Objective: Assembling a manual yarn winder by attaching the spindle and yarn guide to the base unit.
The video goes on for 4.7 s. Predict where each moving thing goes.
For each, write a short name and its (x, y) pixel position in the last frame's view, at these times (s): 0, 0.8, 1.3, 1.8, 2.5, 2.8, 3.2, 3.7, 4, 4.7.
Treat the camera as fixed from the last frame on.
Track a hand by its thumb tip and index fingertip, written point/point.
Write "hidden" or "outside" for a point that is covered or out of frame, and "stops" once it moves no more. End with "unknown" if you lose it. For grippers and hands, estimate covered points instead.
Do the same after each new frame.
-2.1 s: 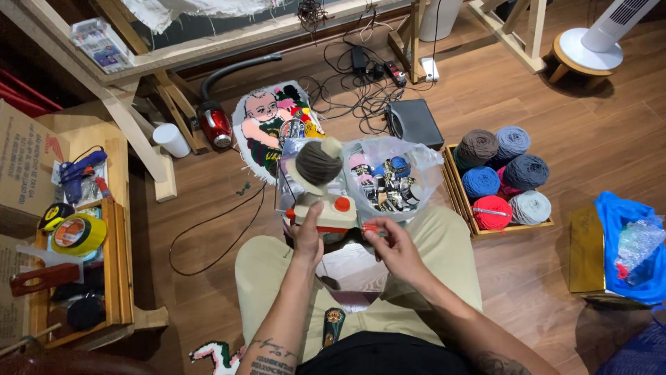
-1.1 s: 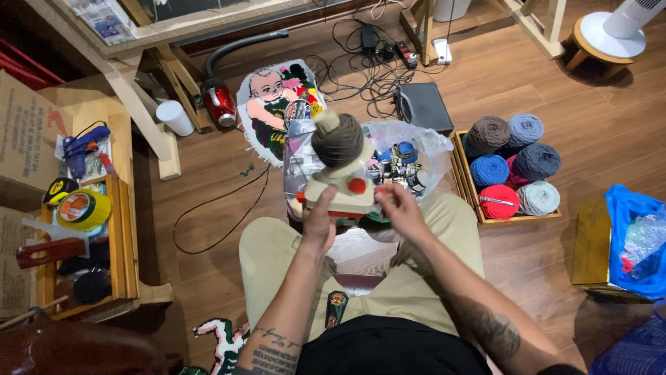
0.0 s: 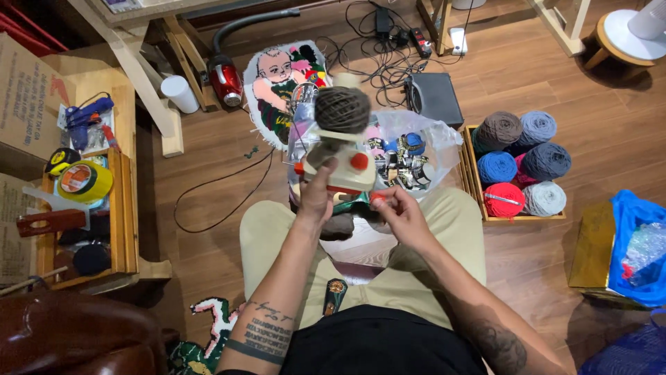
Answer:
cream and red yarn winder with dark yarn: (339, 154) (344, 164) (351, 169) (342, 156) (337, 156) (341, 162) (341, 165) stops
left hand: (335, 157)/(324, 150) (340, 172)/(326, 165) (354, 174)/(347, 165) (335, 160)/(328, 155) (333, 160)/(328, 156) (338, 166)/(335, 160) (338, 170)/(330, 164) (334, 173)/(319, 166) (340, 174)/(332, 167) (332, 172)/(321, 166)
right hand: (373, 202)/(374, 192) (375, 210)/(375, 201) (402, 162)/(403, 155) (378, 202)/(378, 193) (376, 204)/(376, 194) (383, 178)/(383, 170) (393, 169)/(392, 159) (373, 210)/(371, 200) (377, 196)/(377, 186) (371, 211)/(371, 200)

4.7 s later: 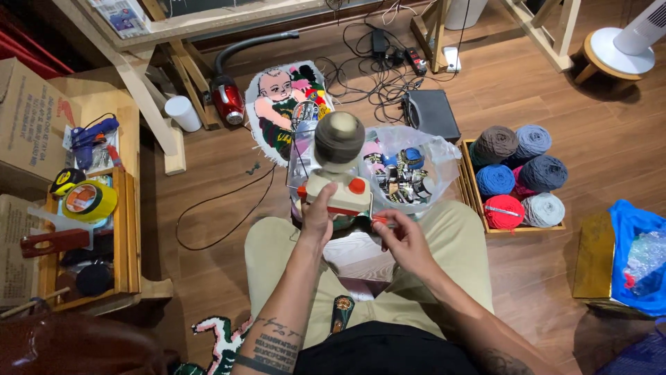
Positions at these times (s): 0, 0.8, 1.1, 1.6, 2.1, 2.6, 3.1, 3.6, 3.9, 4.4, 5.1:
left hand: (335, 186)/(323, 181) (342, 187)/(329, 180) (343, 186)/(331, 182) (335, 183)/(325, 179) (344, 190)/(334, 186) (330, 179)/(314, 178) (339, 194)/(331, 188) (336, 185)/(317, 190) (345, 196)/(332, 187) (337, 185)/(323, 179) (325, 177)/(319, 175)
right hand: (375, 225)/(374, 213) (389, 209)/(388, 197) (376, 215)/(376, 208) (386, 171)/(385, 160) (381, 180)/(381, 174) (370, 216)/(367, 207) (388, 175)/(386, 165) (368, 225)/(367, 216) (391, 175)/(391, 169) (365, 226)/(364, 217) (366, 221)/(365, 208)

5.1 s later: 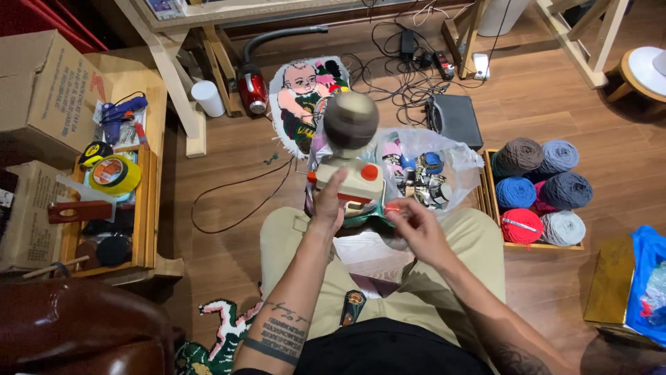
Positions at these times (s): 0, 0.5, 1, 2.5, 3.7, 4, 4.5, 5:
cream and red yarn winder with dark yarn: (350, 168) (365, 178) (354, 180) (351, 179) (359, 174) (354, 172) (358, 176) (355, 178)
left hand: (347, 168)/(340, 167) (360, 180)/(349, 173) (351, 181)/(346, 177) (350, 181)/(339, 178) (357, 172)/(342, 168) (353, 172)/(341, 178) (353, 178)/(341, 176) (354, 180)/(344, 176)
right hand: (385, 216)/(384, 203) (413, 173)/(413, 164) (392, 192)/(392, 183) (399, 181)/(401, 170) (402, 201)/(401, 191) (386, 205)/(384, 198) (403, 198)/(402, 189) (390, 211)/(389, 203)

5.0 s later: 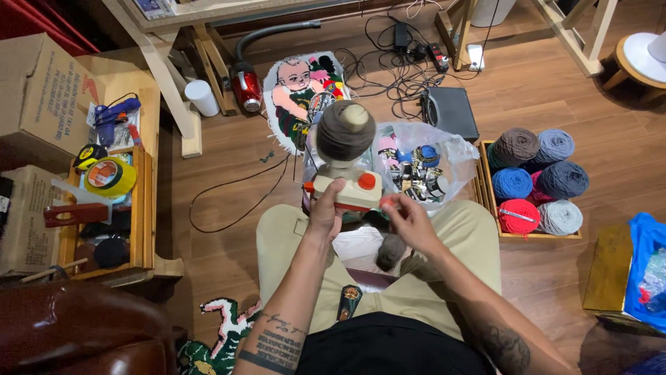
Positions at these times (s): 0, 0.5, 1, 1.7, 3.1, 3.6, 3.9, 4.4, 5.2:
right hand: (382, 208)/(381, 200) (388, 187)/(388, 176) (392, 177)/(392, 170) (381, 193)/(381, 186) (388, 214)/(386, 200) (404, 168)/(405, 158) (378, 217)/(376, 207) (393, 191)/(393, 176) (388, 193)/(387, 185)

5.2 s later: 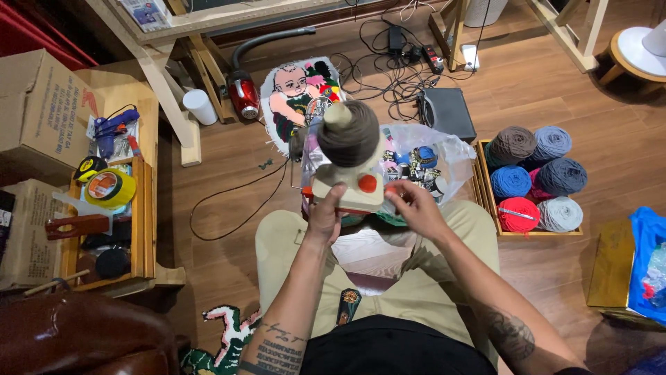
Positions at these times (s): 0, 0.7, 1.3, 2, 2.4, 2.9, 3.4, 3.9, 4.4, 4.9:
cream and red yarn winder with dark yarn: (349, 177) (357, 170) (348, 169) (347, 166) (362, 182) (353, 177) (358, 181) (357, 180) (354, 161) (353, 163)
left hand: (347, 184)/(337, 174) (352, 178)/(339, 171) (344, 173)/(334, 172) (345, 170)/(330, 160) (364, 186)/(345, 172) (351, 179)/(331, 170) (355, 189)/(340, 181) (355, 190)/(341, 182) (351, 159)/(342, 153) (350, 170)/(337, 160)
right hand: (387, 195)/(386, 187) (389, 203)/(385, 193) (380, 214)/(379, 206) (383, 215)/(382, 203) (402, 179)/(401, 170) (384, 226)/(381, 214) (411, 183)/(410, 174) (395, 197)/(393, 190) (395, 195)/(395, 184) (403, 154)/(402, 145)

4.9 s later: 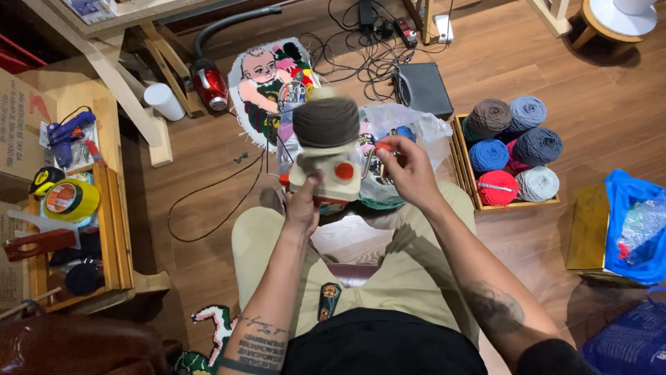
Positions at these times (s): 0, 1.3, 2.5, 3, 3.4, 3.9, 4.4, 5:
cream and red yarn winder with dark yarn: (327, 165) (333, 178) (335, 178) (326, 175) (337, 184) (326, 174) (333, 178) (326, 174)
left hand: (324, 172)/(311, 162) (329, 181)/(313, 172) (337, 185)/(322, 180) (321, 183)/(311, 177) (334, 191)/(320, 179) (324, 179)/(309, 172) (332, 185)/(324, 176) (321, 181)/(308, 172)
right hand: (377, 152)/(375, 143) (377, 213)/(376, 199) (375, 176)/(376, 166) (369, 218)/(365, 205) (374, 195)/(372, 185) (369, 223)/(366, 207) (380, 172)/(379, 160) (362, 222)/(359, 210)

